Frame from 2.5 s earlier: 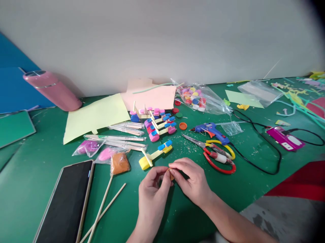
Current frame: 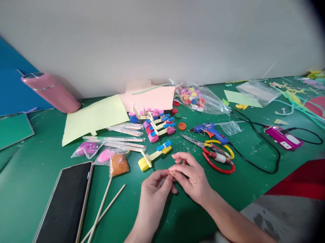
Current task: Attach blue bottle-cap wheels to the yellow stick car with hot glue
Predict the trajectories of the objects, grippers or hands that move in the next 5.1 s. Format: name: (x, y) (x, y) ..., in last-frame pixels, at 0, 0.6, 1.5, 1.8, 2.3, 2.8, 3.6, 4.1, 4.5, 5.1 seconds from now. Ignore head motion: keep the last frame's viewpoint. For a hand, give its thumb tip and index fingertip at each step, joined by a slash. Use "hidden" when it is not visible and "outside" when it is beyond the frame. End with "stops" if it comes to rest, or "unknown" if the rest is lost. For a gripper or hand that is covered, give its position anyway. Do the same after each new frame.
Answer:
left hand: (176, 175)/(175, 176) (173, 171)/(173, 171) (169, 171)/(168, 175) (171, 174)/(172, 178) (171, 173)/(176, 182) (173, 172)/(179, 183) (174, 173)/(180, 183) (175, 174)/(179, 185) (174, 174)/(177, 185) (174, 173)/(178, 182)
right hand: (175, 171)/(169, 171) (175, 172)/(170, 167) (170, 185)/(167, 163) (169, 184)/(165, 172) (167, 187)/(161, 172) (169, 185)/(163, 171) (170, 192)/(163, 173) (171, 194)/(164, 170) (171, 195)/(163, 176) (171, 193)/(165, 171)

